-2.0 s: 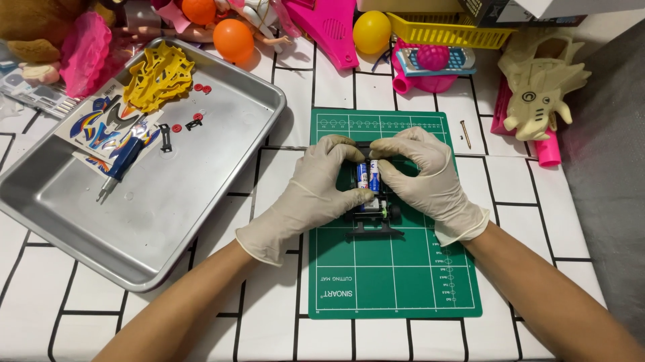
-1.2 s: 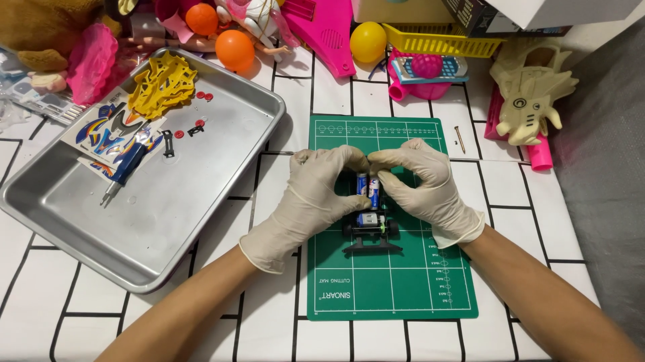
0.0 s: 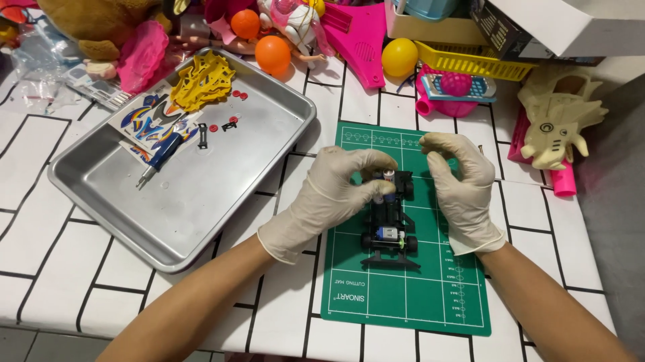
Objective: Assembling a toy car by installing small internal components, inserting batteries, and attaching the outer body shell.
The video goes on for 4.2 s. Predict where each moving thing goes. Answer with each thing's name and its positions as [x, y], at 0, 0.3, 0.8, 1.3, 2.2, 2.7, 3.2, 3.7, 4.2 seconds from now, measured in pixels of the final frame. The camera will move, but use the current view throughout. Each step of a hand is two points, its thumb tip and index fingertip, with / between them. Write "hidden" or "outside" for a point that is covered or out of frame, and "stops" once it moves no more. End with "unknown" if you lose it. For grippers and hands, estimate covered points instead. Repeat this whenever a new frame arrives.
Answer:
pair of blue AA batteries: [384, 187] [320, 111] [281, 114] [242, 118] stops
flat black battery clip: [203, 136] [203, 136] [203, 136] [239, 135] [340, 131] [395, 189] [387, 198] [387, 201] [391, 201]
left hand: [399, 189]/[400, 165] [336, 118]/[334, 99] [263, 144]/[274, 143] [187, 145]/[196, 137] [330, 133]/[341, 117] [381, 187]/[388, 179] [368, 204]/[371, 176] [375, 214]/[379, 189] [377, 215]/[381, 198]
right hand: [428, 149]/[424, 138] [424, 150]/[420, 136] [423, 151]/[415, 141] [423, 149]/[417, 138] [421, 149]/[418, 139] [402, 194]/[405, 190] [397, 195]/[398, 199] [399, 197]/[399, 202] [402, 198]/[402, 205]

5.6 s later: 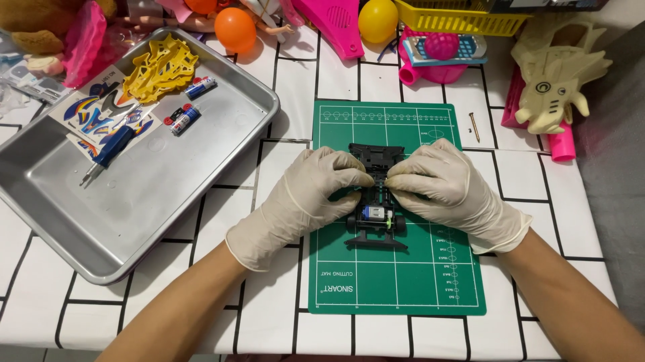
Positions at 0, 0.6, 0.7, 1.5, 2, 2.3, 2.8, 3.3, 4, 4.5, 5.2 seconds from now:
yellow car body shell: [160, 69] [160, 69] [160, 69] [160, 69] [160, 69] [160, 69] [160, 69] [160, 69] [164, 69] [164, 63] [297, 123]
left hand: [359, 193]/[373, 184] [358, 195]/[368, 188] [357, 194]/[365, 189] [357, 196]/[363, 192] [357, 193]/[372, 188] [357, 190]/[373, 186] [359, 188]/[369, 181] [360, 191]/[364, 185] [132, 96]/[146, 76] [138, 75]/[132, 81] [273, 76]/[298, 51]
right hand: [390, 177]/[390, 187] [407, 182]/[392, 190] [408, 184]/[391, 192] [411, 188]/[391, 200] [417, 175]/[391, 181] [415, 175]/[390, 183] [415, 173]/[395, 182] [405, 175]/[388, 188] [415, 175]/[393, 188] [414, 176]/[394, 187] [419, 168]/[400, 165]

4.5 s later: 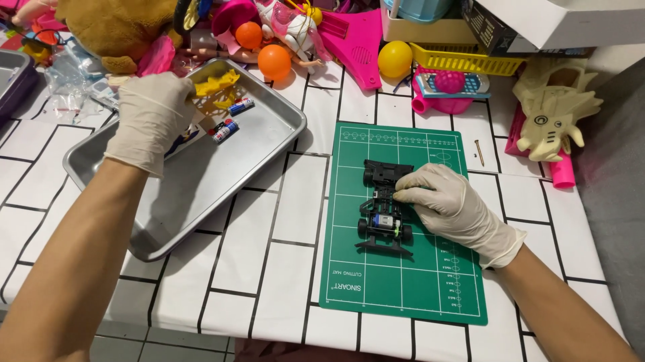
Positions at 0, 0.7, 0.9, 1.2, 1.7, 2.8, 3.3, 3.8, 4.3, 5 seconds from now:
yellow car body shell: [210, 85] [317, 133] [363, 168] [377, 191] [371, 204] [387, 190] [386, 201] [384, 197] stops
left hand: [188, 94]/[182, 99] [301, 95]/[321, 76] [353, 123]/[370, 110] [373, 144]/[387, 129] [367, 157]/[373, 145] [364, 165]/[368, 134] [373, 250]/[378, 163] [381, 243]/[377, 158] [376, 223]/[378, 149] [377, 226]/[383, 155]
right hand: [416, 190]/[397, 198] [419, 180]/[401, 174] [398, 206]/[413, 174] [391, 233]/[396, 177] [383, 238]/[384, 190] [406, 225]/[401, 183] [406, 242]/[398, 187] [401, 242]/[398, 188] [397, 237]/[396, 185] [395, 237]/[396, 184]

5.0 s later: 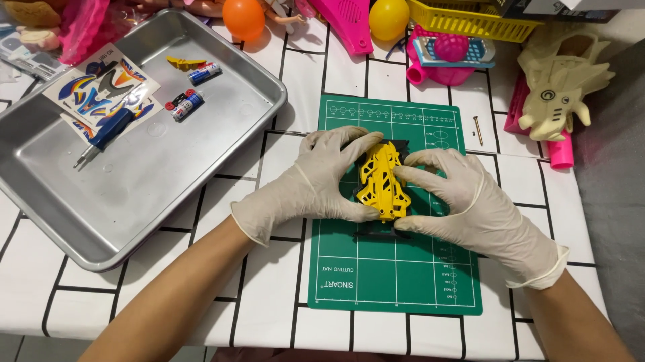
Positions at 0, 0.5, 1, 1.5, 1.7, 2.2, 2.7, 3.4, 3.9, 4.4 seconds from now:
yellow car body shell: [383, 182] [384, 186] [384, 193] stops
small black body latch: [179, 100] [179, 100] [179, 100] [179, 100] [179, 100] [179, 100] [179, 100] hidden hidden [348, 168]
left hand: [377, 219]/[382, 136] [377, 224]/[381, 137] [379, 235]/[381, 142] [381, 235]/[380, 144] [380, 235]/[378, 143] [381, 236]/[378, 141] [379, 233]/[376, 141] [169, 108]/[190, 96] [170, 100]/[177, 98] [346, 176]/[363, 154]
right hand: [396, 230]/[397, 172] [395, 228]/[393, 167] [393, 236]/[398, 141] [391, 236]/[395, 139] [394, 238]/[396, 139] [392, 239]/[394, 142] [392, 238]/[393, 145] [391, 234]/[389, 148] [393, 235]/[390, 150] [395, 240]/[389, 155]

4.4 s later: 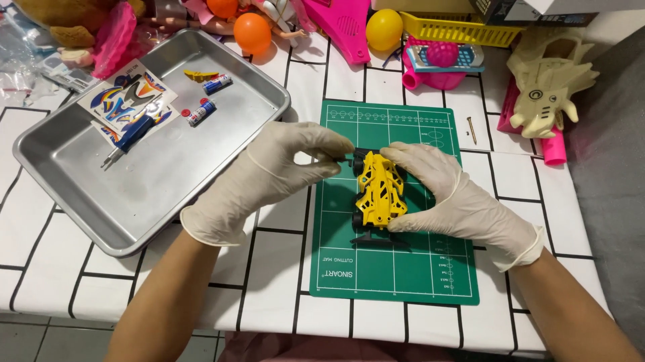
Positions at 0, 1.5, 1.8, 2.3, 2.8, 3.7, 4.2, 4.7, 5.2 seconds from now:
left hand: [339, 168]/[354, 148] [380, 237]/[387, 183] [364, 263]/[399, 176] [364, 262]/[396, 176] [361, 263]/[393, 185] [361, 263]/[393, 186] [360, 262]/[393, 184] [363, 262]/[394, 184] [364, 265]/[401, 176]
right hand: [388, 230]/[381, 151] [395, 199]/[393, 202] [384, 222]/[373, 219] [382, 215]/[374, 221] [381, 220]/[374, 223] [382, 222]/[391, 226] [385, 220]/[395, 231] [383, 221]/[396, 231] [404, 189]/[398, 199]

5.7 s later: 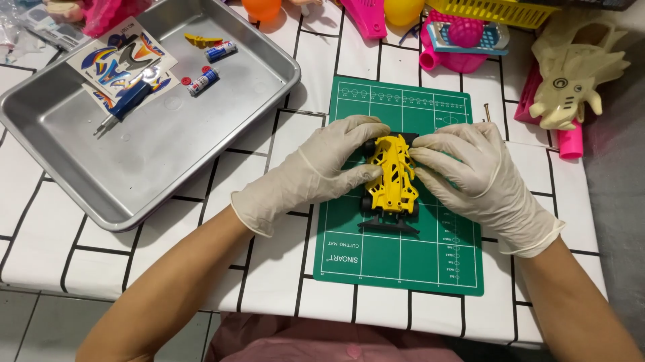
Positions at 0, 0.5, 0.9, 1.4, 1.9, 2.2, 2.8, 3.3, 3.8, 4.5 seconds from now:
small yellow canopy piece: [203, 40] [203, 40] [203, 40] [211, 32] [218, 3] [401, 133] [415, 162] [403, 189] [405, 196] [404, 197]
left hand: [378, 170]/[388, 131] [346, 109]/[345, 91] [179, 52]/[194, 43] [189, 40]/[214, 27] [210, 14]/[215, 10] [369, 130]/[389, 127] [401, 160]/[418, 151] [386, 192]/[389, 184] [391, 191]/[376, 200] [390, 191]/[372, 199]
right hand: [412, 163]/[413, 149] [413, 165]/[413, 152] [419, 162]/[420, 150] [421, 165]/[423, 152] [424, 163]/[425, 151] [434, 162]/[428, 141] [412, 174]/[416, 162] [409, 194]/[411, 197] [414, 218]/[407, 198] [417, 226]/[410, 204]

